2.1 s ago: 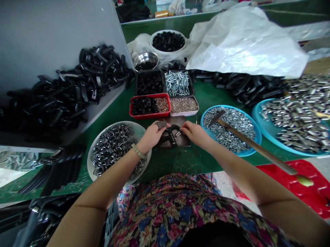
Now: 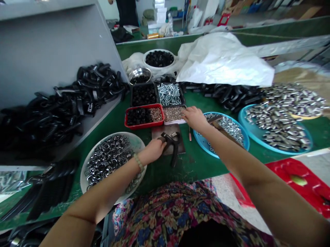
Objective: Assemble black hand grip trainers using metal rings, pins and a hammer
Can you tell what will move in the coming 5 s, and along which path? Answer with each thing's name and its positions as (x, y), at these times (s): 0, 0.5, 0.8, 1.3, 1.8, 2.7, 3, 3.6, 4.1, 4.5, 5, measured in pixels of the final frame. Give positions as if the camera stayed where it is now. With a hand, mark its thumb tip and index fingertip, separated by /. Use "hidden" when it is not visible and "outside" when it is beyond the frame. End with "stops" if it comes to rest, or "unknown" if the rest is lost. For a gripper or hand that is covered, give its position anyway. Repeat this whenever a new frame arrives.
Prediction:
wooden-handled hammer: (227, 135) (227, 135) (227, 135) (227, 135) (227, 135) (227, 135) (218, 128) (174, 129) (175, 131) (182, 137) (199, 134)
left hand: (166, 143)/(166, 147) (171, 108)/(170, 112) (171, 109)/(170, 113) (170, 119)/(171, 117) (170, 139)/(167, 139) (169, 146)/(168, 144) (169, 147)/(168, 144) (169, 147)/(170, 143) (168, 147)/(168, 142) (170, 111)/(169, 112) (174, 108)/(171, 110)
right hand: (183, 116)/(183, 114) (176, 112)/(176, 112) (175, 113)/(175, 111) (175, 113)/(174, 113) (175, 124)/(175, 124) (176, 133)/(173, 131) (217, 129)/(221, 124) (186, 135)/(183, 130) (185, 136)/(182, 132) (187, 141)/(185, 137) (199, 137)/(197, 136)

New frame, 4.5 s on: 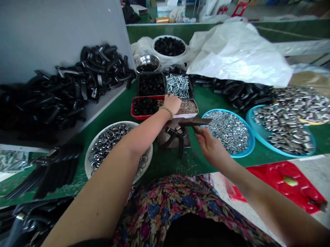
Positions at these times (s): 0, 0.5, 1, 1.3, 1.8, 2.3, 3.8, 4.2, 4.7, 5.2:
wooden-handled hammer: (198, 130) (217, 128) (221, 130) (219, 131) (211, 131) (207, 133) (193, 130) (221, 123) (242, 139) (242, 139)
black hand grip trainer: (176, 137) (176, 137) (181, 135) (180, 134) (182, 135) (182, 136) (178, 136) (177, 134) (178, 132) (192, 128)
left hand: (179, 103)/(177, 104) (183, 101)/(180, 102) (180, 128)/(180, 127) (180, 132)/(178, 131) (179, 137)/(176, 137) (180, 137)/(177, 138) (168, 147)/(174, 138) (159, 117)/(159, 113) (158, 104)/(158, 105) (175, 126)/(174, 121)
right hand: (197, 135)/(194, 131) (210, 132)/(206, 130) (211, 135)/(207, 133) (209, 135)/(205, 132) (204, 137)/(201, 133) (202, 139)/(199, 134) (195, 138)/(193, 133) (217, 129)/(217, 124) (182, 137)/(187, 138) (201, 128)/(198, 135)

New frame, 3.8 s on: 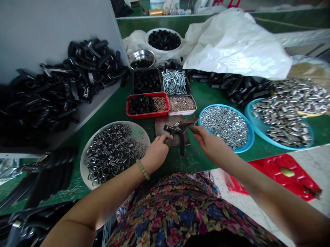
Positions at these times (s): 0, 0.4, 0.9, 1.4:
wooden-handled hammer: (193, 128) (221, 119) (243, 135) (243, 135)
black hand grip trainer: (177, 134) (176, 132) (176, 129) (191, 125)
left hand: (167, 145)/(173, 136) (156, 115)/(156, 110) (155, 100)/(155, 102) (173, 123)/(172, 118)
right hand: (195, 135)/(192, 130) (217, 125)/(217, 119) (180, 134)/(186, 135) (201, 125)/(197, 132)

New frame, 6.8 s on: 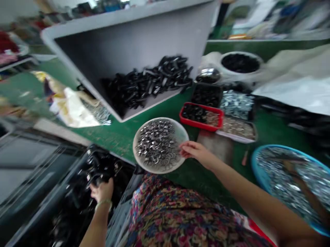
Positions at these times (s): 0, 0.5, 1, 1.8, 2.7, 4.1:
silver bolt: hidden hidden hidden (254, 133) (230, 152) (214, 159)
small black knob: hidden hidden hidden hidden (224, 146) (207, 162)
right hand: (185, 146)/(183, 147) (244, 112)/(246, 112) (242, 112)/(245, 112) (257, 137)/(254, 133) (233, 155)/(234, 155) (217, 159)/(216, 160)

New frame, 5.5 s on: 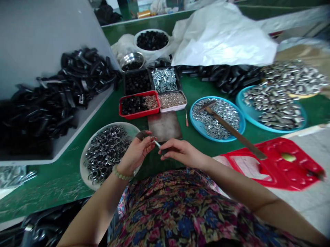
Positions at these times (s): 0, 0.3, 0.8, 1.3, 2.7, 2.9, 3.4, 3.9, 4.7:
silver bolt: (157, 144) (182, 139) (232, 122) (205, 121) (176, 120) (175, 127) (177, 121) (168, 119) (173, 140)
small black knob: (163, 152) (185, 144) (237, 125) (209, 128) (183, 125) (184, 131) (183, 126) (173, 123) (178, 142)
black plastic grip handle: hidden hidden hidden hidden hidden hidden hidden (10, 88) (163, 136)
left hand: (152, 137)/(151, 133) (184, 140)/(179, 125) (211, 126)/(210, 128) (203, 116)/(203, 113) (165, 124)/(173, 126) (162, 122)/(174, 121) (105, 102)/(106, 98) (52, 87)/(48, 82) (172, 140)/(171, 127)
right hand: (167, 155)/(161, 150) (185, 148)/(179, 138) (239, 128)/(239, 122) (212, 129)/(208, 125) (182, 126)/(180, 122) (182, 129)/(180, 126) (184, 127)/(182, 123) (175, 125)/(172, 121) (178, 142)/(172, 140)

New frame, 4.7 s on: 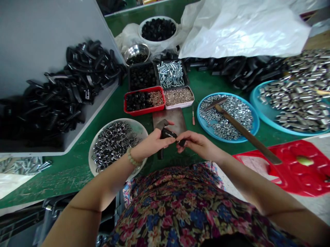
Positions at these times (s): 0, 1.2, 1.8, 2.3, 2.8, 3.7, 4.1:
wooden-handled hammer: (241, 129) (241, 129) (241, 129) (241, 129) (241, 129) (220, 109) (180, 114)
silver bolt: (177, 141) (173, 139) (168, 134) hidden hidden hidden hidden
small black knob: (182, 143) (177, 140) (170, 136) (165, 126) (171, 129) stops
black plastic grip handle: (167, 136) (162, 137) (162, 133) (162, 120) (168, 124) stops
left hand: (177, 140)/(175, 126) (176, 144)/(168, 119) (173, 141)/(166, 119) (164, 128)/(167, 113) (168, 131)/(170, 120) (171, 131)/(168, 120) (171, 131)/(167, 119)
right hand: (183, 143)/(176, 140) (179, 142)/(175, 133) (171, 136)/(172, 130) (155, 99)/(155, 98) (163, 99)/(163, 98) (212, 111)/(216, 106) (184, 120)/(180, 114)

